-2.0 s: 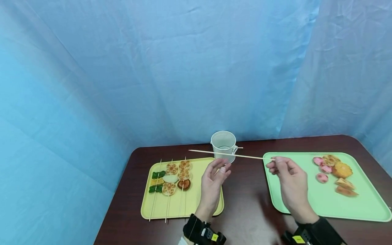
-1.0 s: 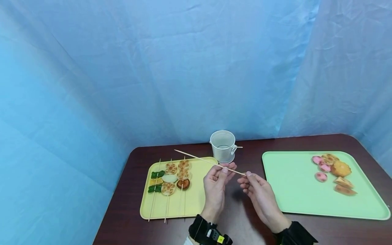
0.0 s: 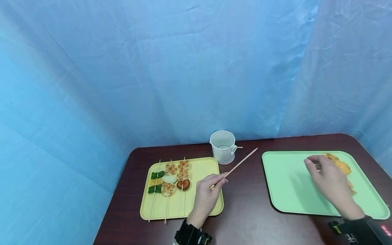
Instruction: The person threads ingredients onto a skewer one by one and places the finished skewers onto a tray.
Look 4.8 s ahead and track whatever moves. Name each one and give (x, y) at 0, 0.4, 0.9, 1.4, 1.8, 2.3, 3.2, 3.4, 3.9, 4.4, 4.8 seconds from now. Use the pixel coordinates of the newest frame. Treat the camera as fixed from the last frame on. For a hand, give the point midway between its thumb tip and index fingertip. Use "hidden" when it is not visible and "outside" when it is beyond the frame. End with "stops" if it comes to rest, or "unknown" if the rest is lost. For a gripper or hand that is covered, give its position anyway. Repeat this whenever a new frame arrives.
wooden skewer: (235, 168) (238, 175) (238, 175) (239, 173) (239, 175) (242, 180) (243, 181) (242, 181) (245, 180) (247, 175) (248, 174)
pink meatball: (321, 177) (321, 177) (316, 172) (311, 167) (286, 163) (271, 157) (270, 158) (269, 157) (259, 162) (248, 174) (245, 177)
left hand: (228, 177) (231, 183) (229, 184) (230, 184) (232, 187) (234, 190) (234, 191) (234, 191) (239, 191) (244, 189) (244, 187)
right hand: (306, 160) (316, 167) (318, 174) (306, 168) (288, 159) (274, 154) (272, 154) (270, 155) (260, 159) (248, 170) (246, 173)

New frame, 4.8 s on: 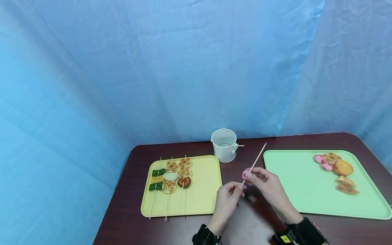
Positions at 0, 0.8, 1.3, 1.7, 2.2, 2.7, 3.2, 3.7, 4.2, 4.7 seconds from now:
wooden skewer: (249, 173) (249, 173) (243, 172) stops
pink meatball: (246, 176) (245, 180) (239, 179) (237, 178) stops
pink meatball: (327, 166) (327, 166) hidden hidden hidden hidden hidden (317, 166) (293, 165) (282, 162)
left hand: (245, 186) (244, 187) (239, 185) (236, 186) stops
right hand: (247, 172) (250, 173) (297, 158) (318, 154) (321, 164) (326, 167) (321, 169) (309, 167) (289, 160) (282, 159)

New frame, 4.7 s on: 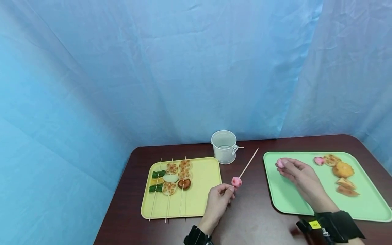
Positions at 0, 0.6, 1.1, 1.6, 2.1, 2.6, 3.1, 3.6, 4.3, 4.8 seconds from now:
pink meatball: (281, 163) (272, 154) (267, 152) (261, 157) (250, 169) (246, 175) (245, 174) stops
right hand: (282, 161) (274, 151) (268, 149) (261, 154) (250, 167) (247, 172) (255, 166) (309, 150) (318, 160) (315, 158)

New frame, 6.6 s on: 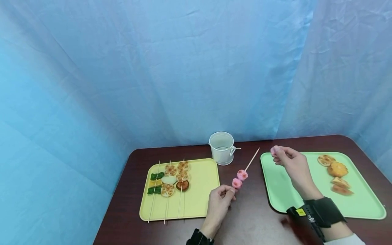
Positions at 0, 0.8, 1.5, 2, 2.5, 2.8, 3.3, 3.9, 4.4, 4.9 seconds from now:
wooden skewer: (242, 176) (246, 177) (245, 177) (245, 178) (245, 178) (245, 178) (245, 177) (245, 177) (233, 181) (212, 187)
pink meatball: (237, 183) (240, 185) (240, 185) (239, 185) (239, 185) (240, 185) (239, 184) (240, 185) (229, 188) (209, 193)
pink meatball: (242, 175) (246, 177) (245, 177) (245, 177) (245, 177) (245, 177) (245, 176) (245, 177) (234, 180) (213, 183)
pink meatball: (275, 150) (268, 148) (262, 152) (257, 158) (255, 163) (251, 168) (251, 167) (251, 167) (240, 171) (217, 173)
left hand: (236, 191) (239, 193) (238, 192) (237, 192) (238, 192) (239, 192) (238, 192) (238, 191) (228, 194) (210, 199)
right hand: (275, 149) (267, 146) (260, 150) (256, 157) (253, 162) (249, 167) (249, 166) (249, 165) (261, 160) (267, 160)

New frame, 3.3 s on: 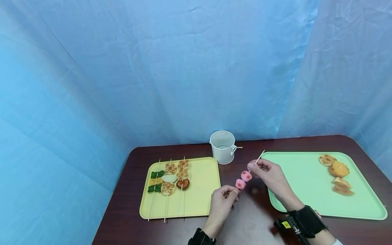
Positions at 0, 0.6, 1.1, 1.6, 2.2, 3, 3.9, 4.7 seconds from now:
wooden skewer: (246, 176) (246, 176) (234, 180) (212, 186) (198, 182) (195, 185) stops
pink meatball: (240, 184) (240, 185) (229, 188) (210, 192) (198, 183) (195, 186) stops
pink meatball: (246, 176) (246, 176) (235, 179) (213, 182) (198, 174) (194, 177) stops
pink meatball: (252, 166) (252, 166) (241, 170) (218, 172) (197, 165) (194, 169) stops
left hand: (238, 191) (239, 191) (228, 194) (210, 198) (201, 190) (197, 194) (225, 172) (225, 176)
right hand: (250, 165) (250, 165) (262, 159) (269, 159) (268, 161) (264, 162) (250, 158) (241, 148)

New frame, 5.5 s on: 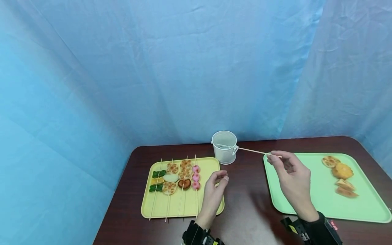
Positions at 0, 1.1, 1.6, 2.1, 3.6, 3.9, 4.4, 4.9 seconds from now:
wooden skewer: (247, 150) (216, 166) (212, 163) (207, 162) (214, 167) (215, 167) (217, 167) (219, 168)
brown meat slice: (347, 193) (347, 193) (347, 193) (347, 193) (347, 193) (344, 192) (352, 190) (347, 175)
left hand: (227, 173) (230, 166) (226, 166) (218, 169) (218, 174) (218, 176) (219, 176) (221, 177)
right hand: (271, 156) (253, 172) (249, 173) (273, 166) unknown

